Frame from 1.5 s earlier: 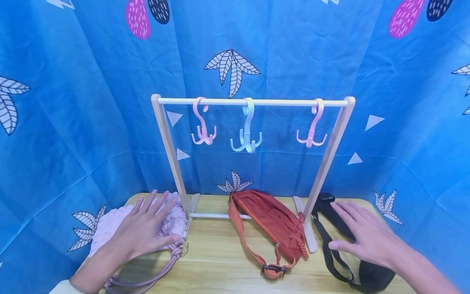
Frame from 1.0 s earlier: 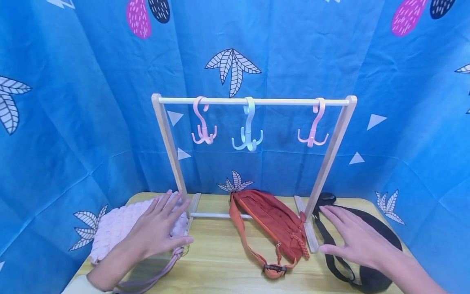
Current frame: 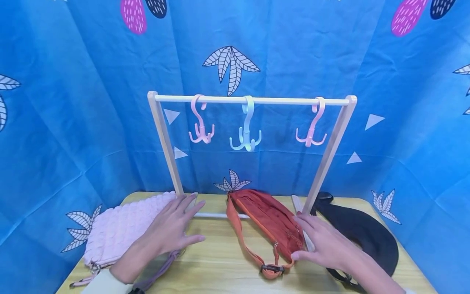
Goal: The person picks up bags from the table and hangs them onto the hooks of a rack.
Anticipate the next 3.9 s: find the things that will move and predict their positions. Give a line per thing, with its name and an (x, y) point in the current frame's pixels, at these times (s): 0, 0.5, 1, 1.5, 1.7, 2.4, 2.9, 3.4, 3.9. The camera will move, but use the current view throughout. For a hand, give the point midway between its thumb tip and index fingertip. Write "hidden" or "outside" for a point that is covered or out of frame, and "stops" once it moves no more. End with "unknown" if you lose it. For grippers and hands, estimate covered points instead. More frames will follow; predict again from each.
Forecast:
left hand: (202, 220) (220, 227) (227, 231) (233, 236) (234, 239) (238, 240) (239, 245) (241, 247) (244, 241)
right hand: (289, 236) (277, 243) (264, 251) (256, 254) (253, 256) (247, 265) (253, 262) (259, 251) (257, 244)

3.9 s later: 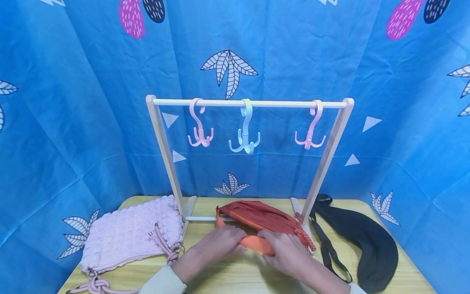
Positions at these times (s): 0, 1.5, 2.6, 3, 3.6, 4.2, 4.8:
red-orange waist bag: (264, 221) (253, 214) (246, 222) (249, 234) (249, 230) (248, 215) (246, 201)
left hand: (243, 245) (243, 213) (238, 201) (237, 192) (234, 178) (231, 159) (228, 139)
right hand: (257, 248) (259, 216) (255, 206) (257, 197) (255, 185) (256, 166) (256, 149)

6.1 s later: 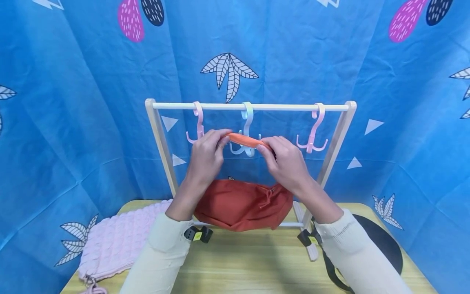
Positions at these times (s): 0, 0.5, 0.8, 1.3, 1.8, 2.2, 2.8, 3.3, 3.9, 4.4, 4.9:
red-orange waist bag: (242, 205) (243, 206) (243, 210) (246, 216) (243, 226) (243, 224) (241, 215) (240, 220) (240, 225) (239, 227) (237, 228)
left hand: (227, 134) (228, 132) (229, 135) (231, 138) (231, 149) (230, 155) (226, 160) (222, 168) (216, 174) (211, 179) (206, 183)
right hand: (254, 147) (255, 146) (256, 147) (262, 153) (260, 159) (254, 162) (261, 163) (260, 166) (261, 171) (263, 177) (263, 186)

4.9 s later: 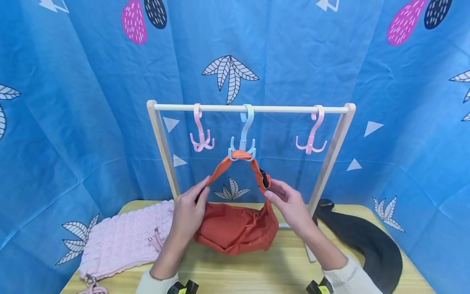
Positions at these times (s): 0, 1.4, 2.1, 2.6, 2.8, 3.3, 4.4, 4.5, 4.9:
red-orange waist bag: (236, 227) (240, 211) stops
left hand: (206, 183) (218, 204) (231, 214) (239, 221) (242, 224) (249, 230) (261, 239) (260, 239) (264, 243)
right hand: (263, 186) (271, 209) (286, 221) (295, 231) (299, 234) (305, 241) (319, 252) (320, 253) (322, 257)

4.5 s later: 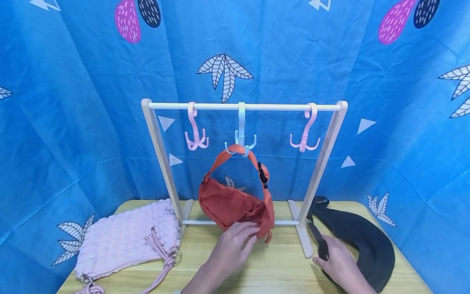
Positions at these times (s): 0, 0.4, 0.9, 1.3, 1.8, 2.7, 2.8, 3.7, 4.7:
black waist bag: (362, 234) (362, 233) (362, 233) (362, 233) (362, 234) (362, 232) (362, 233) (364, 240) (364, 251)
left hand: (256, 235) (260, 239) (266, 243) (272, 249) (280, 249) (291, 252) (293, 252) (304, 259) (316, 269)
right hand: (315, 248) (317, 252) (314, 262) (315, 261) (318, 266) (322, 268) (322, 268) (320, 272) (315, 274)

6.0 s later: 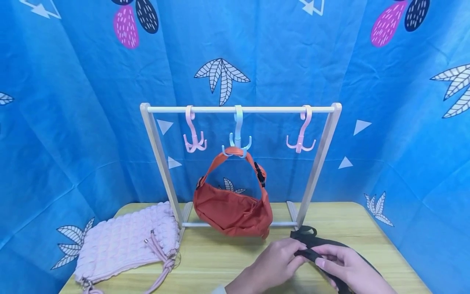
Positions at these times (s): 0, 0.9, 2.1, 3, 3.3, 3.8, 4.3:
black waist bag: (335, 251) (331, 252) (330, 245) (319, 235) (316, 241) (314, 219) (311, 213)
left hand: (306, 256) (302, 246) (297, 223) (292, 193) (292, 184) (294, 168) (292, 152)
right hand: (310, 258) (317, 249) (315, 223) (322, 193) (323, 182) (326, 164) (329, 147)

